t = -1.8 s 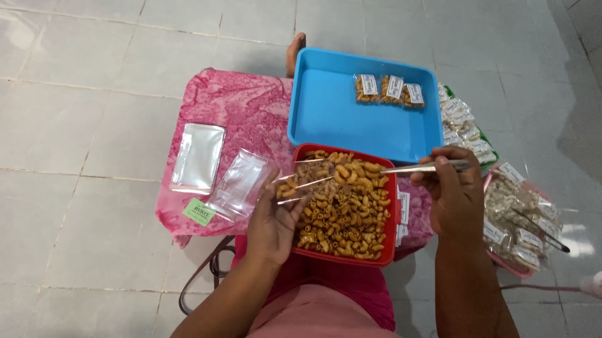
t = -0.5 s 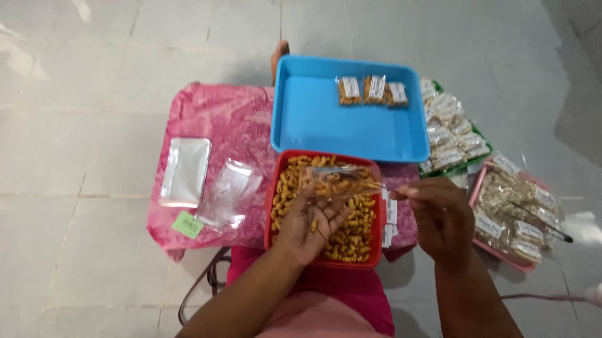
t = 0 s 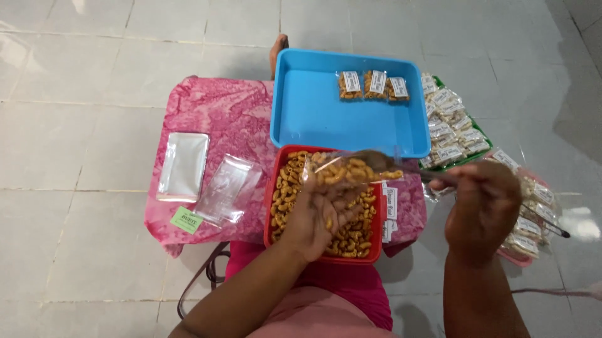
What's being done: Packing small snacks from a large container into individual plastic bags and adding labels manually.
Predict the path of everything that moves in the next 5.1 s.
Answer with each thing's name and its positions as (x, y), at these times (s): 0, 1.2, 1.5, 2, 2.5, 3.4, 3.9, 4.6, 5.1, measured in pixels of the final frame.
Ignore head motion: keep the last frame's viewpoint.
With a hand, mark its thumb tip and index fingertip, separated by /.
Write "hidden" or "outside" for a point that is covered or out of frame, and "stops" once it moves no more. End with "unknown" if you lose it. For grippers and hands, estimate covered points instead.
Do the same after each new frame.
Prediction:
clear plastic snack bag: (350, 171) (335, 165) (329, 164) (331, 174) (336, 178) (346, 186) (348, 186) (342, 197) (339, 194)
metal spoon: (414, 170) (387, 145) (392, 140) (400, 159) (392, 169) (398, 176) (422, 167) (399, 185) (432, 186)
left hand: (315, 176)/(347, 174) (307, 179)/(323, 159) (304, 181)/(318, 155) (311, 189)/(321, 162) (325, 198)/(336, 182) (324, 199)/(338, 178) (329, 205)/(335, 175) (325, 194)/(336, 183) (316, 197)/(334, 175)
right hand: (464, 174)/(469, 167) (430, 140)/(437, 121) (438, 135)/(440, 122) (449, 164)/(457, 151) (425, 167)/(428, 160) (444, 183)/(445, 168) (486, 174)/(487, 162) (451, 187)/(451, 178) (495, 194)/(496, 185)

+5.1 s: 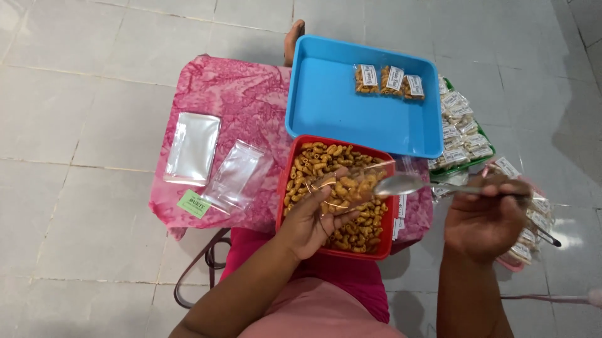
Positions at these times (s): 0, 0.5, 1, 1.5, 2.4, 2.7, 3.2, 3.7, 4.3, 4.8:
clear plastic snack bag: (350, 189) (355, 194) (298, 170) (296, 177) (313, 179) (313, 177) (325, 180) (327, 185) (333, 185) (335, 187)
metal spoon: (444, 188) (424, 194) (396, 198) (382, 203) (412, 156) (408, 160) (410, 154) (394, 167) (411, 168) (402, 181)
left hand: (327, 190)/(345, 169) (334, 192)/(348, 174) (265, 175)/(282, 158) (264, 183)/(283, 166) (288, 185)/(304, 169) (286, 186)/(302, 166) (290, 189)/(305, 165) (297, 199)/(310, 169) (311, 209)/(323, 175) (316, 210)/(324, 174)
right hand: (507, 199)/(510, 190) (482, 213)/(488, 203) (425, 204)/(422, 191) (412, 194)/(402, 186) (457, 149)/(452, 137) (445, 159)/(441, 144) (452, 139)/(450, 118) (455, 174)/(449, 159) (484, 185)/(483, 171) (465, 192)/(465, 180)

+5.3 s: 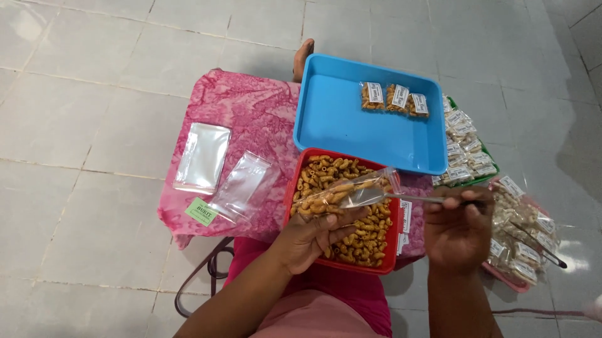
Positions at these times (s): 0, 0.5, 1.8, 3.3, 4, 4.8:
clear plastic snack bag: (344, 195) (345, 200) (348, 210) (336, 208) (324, 187) (351, 223)
metal spoon: (412, 198) (420, 197) (413, 204) (451, 217) (381, 248) (372, 238)
left hand: (333, 219)/(347, 195) (332, 216)/(343, 194) (329, 213)/(343, 203) (322, 220)/(331, 198) (300, 200)/(316, 186) (335, 239)/(324, 197)
right hand: (467, 210)/(470, 197) (477, 212)/(481, 200) (466, 219)/(466, 207) (517, 245)/(520, 234) (407, 294)/(390, 275) (371, 217)/(358, 210)

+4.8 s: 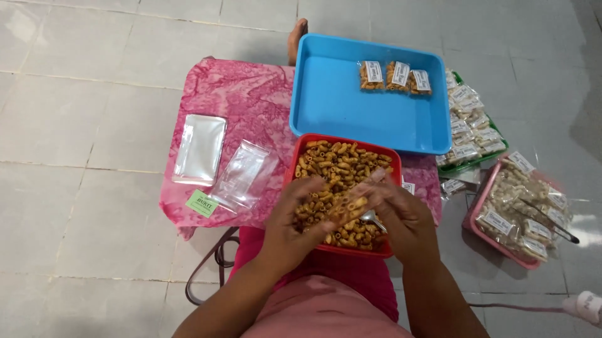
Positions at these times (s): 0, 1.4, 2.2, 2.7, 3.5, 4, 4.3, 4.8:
clear plastic snack bag: (352, 206) (348, 184) (347, 188) (339, 185) (346, 197) (341, 205) stops
left hand: (336, 222)/(322, 181) (341, 218)/(333, 192) (340, 217)/(332, 195) (334, 210)/(327, 193) (340, 208)/(340, 193) (335, 207)/(335, 197) (337, 209)/(335, 201) (345, 215)/(337, 197)
right hand: (372, 198)/(359, 192) (348, 214)/(346, 193) (346, 219)/(346, 199) (342, 220)/(341, 195) (344, 211)/(343, 192) (356, 204)/(350, 196) (345, 209)/(342, 194) (350, 207)/(349, 193)

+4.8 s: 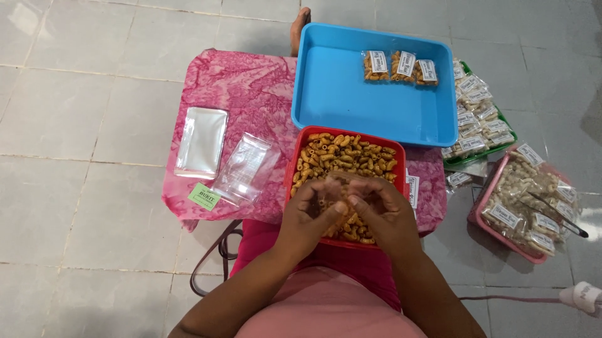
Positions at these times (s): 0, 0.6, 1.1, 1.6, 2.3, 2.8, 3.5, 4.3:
clear plastic snack bag: (340, 200) (341, 202) (324, 186) (342, 177) (354, 184) (353, 196) (352, 194) (352, 188)
left hand: (347, 208)/(339, 191) (344, 205)/(344, 190) (341, 206)/(333, 176) (334, 204)/(331, 179) (348, 193)/(344, 183) (345, 190)/(348, 183) (344, 199)/(345, 183) (354, 219)/(358, 203)
right hand: (352, 201)/(351, 187) (357, 195)/(355, 177) (345, 214)/(344, 194) (355, 212)/(358, 187) (353, 203)/(358, 177) (362, 198)/(363, 185) (358, 187)/(365, 169) (367, 204)/(358, 182)

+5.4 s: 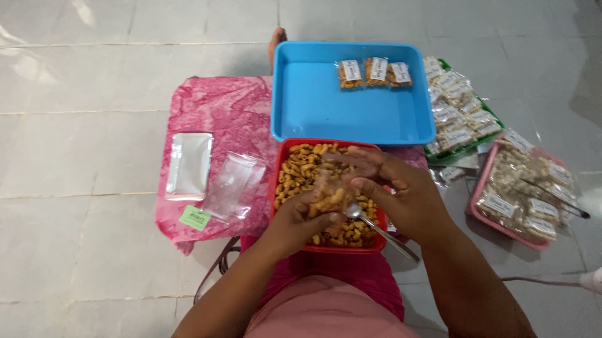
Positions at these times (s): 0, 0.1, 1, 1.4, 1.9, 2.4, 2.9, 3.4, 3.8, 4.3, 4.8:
clear plastic snack bag: (332, 192) (325, 186) (352, 212) (343, 191) (353, 201) (271, 178) (288, 187) (306, 186) (301, 184) (280, 185) (298, 196)
white printed paper label: (389, 187) (389, 187) (389, 187) (389, 187) (389, 187) (389, 187) (393, 185) (429, 174) (381, 157) (323, 142) (308, 171)
left hand: (337, 219)/(340, 199) (326, 219)/(327, 202) (315, 208)/(351, 208) (333, 216)/(320, 175) (337, 218)/(332, 197) (270, 198)/(274, 183) (282, 211)/(282, 191) (294, 215)/(289, 188) (283, 216)/(292, 189) (263, 209)/(270, 182) (285, 221)/(286, 193)
right hand: (356, 184)/(352, 150) (368, 193)/(375, 148) (385, 204)/(369, 206) (402, 189)/(376, 168) (359, 216)/(359, 187) (420, 176)/(417, 169) (394, 190)/(404, 182) (436, 178)/(439, 171) (400, 169)/(410, 147) (383, 143)/(371, 123) (357, 160)/(354, 155)

